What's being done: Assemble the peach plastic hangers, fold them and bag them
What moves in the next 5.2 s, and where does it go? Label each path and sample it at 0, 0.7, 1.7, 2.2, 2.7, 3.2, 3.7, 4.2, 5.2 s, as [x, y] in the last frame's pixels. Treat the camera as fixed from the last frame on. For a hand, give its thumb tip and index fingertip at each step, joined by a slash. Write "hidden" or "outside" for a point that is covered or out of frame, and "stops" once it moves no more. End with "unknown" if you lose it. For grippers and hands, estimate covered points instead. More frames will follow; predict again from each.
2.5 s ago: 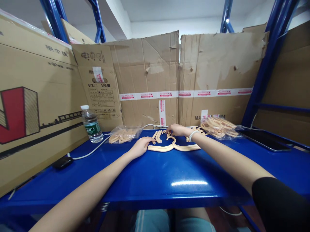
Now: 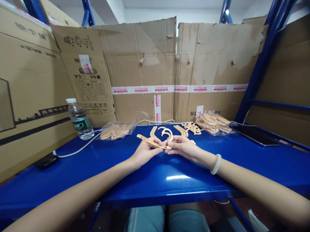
peach hanger hook: [169, 132] [173, 133] [168, 134] [170, 133] [162, 133] [166, 134] stops
peach hanger arm: [180, 130] [180, 130] [178, 129] [176, 126] [167, 129] [174, 132] [173, 134] [173, 137] [179, 142]
left hand: [165, 149]/[162, 146] [167, 152]/[163, 151] [168, 151]/[162, 146] [166, 149]/[163, 145] [166, 149]/[162, 146] [167, 153]/[162, 148] [165, 156]/[162, 150] [167, 153]/[162, 148] [151, 136]/[148, 134]
right hand: [167, 143]/[168, 144] [166, 146]/[169, 146] [182, 136]/[181, 137] [183, 122]/[180, 123] [174, 134]/[173, 127] [168, 146]/[167, 139] [166, 153]/[167, 147] [164, 153]/[166, 147] [182, 145]/[182, 142]

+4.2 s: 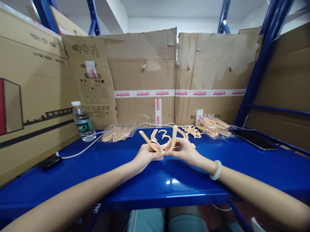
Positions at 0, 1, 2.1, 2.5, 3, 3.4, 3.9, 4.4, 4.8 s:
peach hanger arm: [150, 142] [153, 141] [158, 147] stops
peach hanger arm: [173, 140] [179, 145] stops
left hand: [167, 155]/[163, 151] [152, 139]/[149, 137] [154, 150]/[152, 149] [153, 149]/[152, 150] [153, 148]/[154, 149] [151, 146]/[153, 147] [147, 142]/[149, 142] [147, 142]/[149, 142] [140, 143]/[147, 140]
right hand: [165, 155]/[166, 149] [182, 147]/[182, 145] [188, 151]/[189, 150] [185, 151]/[182, 144] [185, 150]/[182, 146] [183, 148]/[181, 144] [188, 141]/[186, 144] [191, 140]/[186, 143] [191, 140]/[186, 142]

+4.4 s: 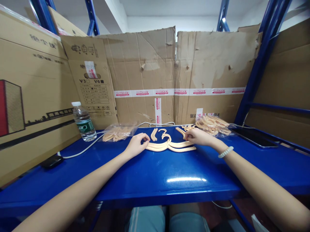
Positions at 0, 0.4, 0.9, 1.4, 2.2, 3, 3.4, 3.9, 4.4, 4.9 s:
left hand: [147, 141]/[149, 141] [140, 143]/[147, 139] [139, 143]/[147, 139] [139, 143]/[147, 139] [139, 143]/[147, 141] [140, 143]/[148, 141] [141, 143]/[148, 141] [141, 143]/[148, 142] [142, 141]/[149, 142] [154, 147]/[153, 148]
right hand: [191, 138]/[186, 141] [191, 138]/[186, 141] [190, 139]/[186, 141] [190, 139]/[187, 141] [190, 140]/[187, 141] [190, 140]/[186, 142] [190, 140]/[187, 142] [184, 154]/[186, 149] [186, 151]/[189, 149] [185, 148]/[187, 145]

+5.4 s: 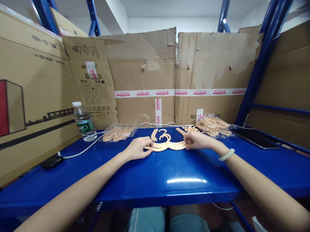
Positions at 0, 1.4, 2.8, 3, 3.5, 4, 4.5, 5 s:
peach plastic hanger: [168, 146] [161, 148] stops
peach hanger hook: [164, 131] [168, 122] [172, 129] [171, 130] [170, 132] [171, 132] [168, 135] [166, 137]
peach hanger arm: [153, 135] [146, 138] [150, 139] [150, 140] [153, 143] [152, 144] [152, 139] [151, 138]
left hand: [151, 149]/[152, 149] [144, 137]/[148, 139] [161, 145]/[155, 143] [161, 145]/[156, 144] [163, 148]/[157, 150] [165, 148]/[159, 147] [167, 151]/[162, 147] [166, 151]/[163, 146]
right hand: [188, 148]/[187, 145] [169, 122]/[170, 125] [168, 143]/[170, 139] [167, 142]/[168, 142] [166, 145]/[169, 144] [166, 145]/[169, 144] [165, 143]/[164, 142] [185, 137]/[182, 139]

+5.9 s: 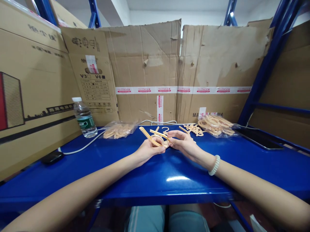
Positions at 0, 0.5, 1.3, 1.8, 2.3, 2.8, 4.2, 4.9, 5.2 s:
peach hanger hook: [166, 135] [166, 134] [165, 135] [168, 134] [168, 134] [159, 122] [168, 132] stops
peach hanger arm: [150, 138] [151, 139] [152, 137] [153, 137] [152, 137] [146, 131] [156, 139] stops
peach hanger arm: [160, 134] [171, 131] [170, 135] [174, 136] [174, 135] [177, 135] [180, 139] stops
left hand: [169, 149]/[163, 146] [168, 152]/[163, 145] [168, 152]/[164, 147] [168, 151]/[163, 146] [167, 148]/[162, 145] [154, 134]/[151, 132] [150, 147]/[146, 147] [142, 140]/[145, 140] [143, 140]/[145, 141]
right hand: [169, 140]/[168, 134] [168, 145]/[168, 141] [167, 151]/[166, 146] [165, 153]/[166, 146] [164, 150]/[167, 144] [178, 137]/[178, 133] [188, 147]/[190, 146] [190, 136]/[193, 137] [188, 136]/[193, 136]

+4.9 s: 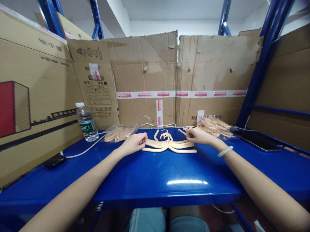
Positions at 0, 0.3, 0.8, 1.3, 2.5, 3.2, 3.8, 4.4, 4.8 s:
peach hanger hook: [165, 131] [165, 131] [165, 131] [165, 131] [165, 129] [169, 114] [166, 133] [172, 132] [171, 132]
peach hanger arm: [156, 135] [156, 135] [156, 135] [156, 135] [156, 132] [155, 124] [157, 139] [153, 140] [153, 141]
left hand: [143, 143]/[145, 143] [144, 143]/[145, 144] [145, 141]/[147, 141] [145, 140]/[148, 141] [151, 133]/[157, 136] [153, 127]/[155, 129] [160, 147]/[153, 144] [160, 147]/[157, 147] [160, 147]/[157, 149]
right hand: [189, 138]/[191, 139] [187, 139]/[192, 139] [187, 137]/[188, 139] [185, 135]/[191, 136] [170, 130]/[165, 131] [171, 115]/[171, 117] [171, 141]/[171, 141] [169, 146]/[170, 145] [168, 144]/[170, 146]

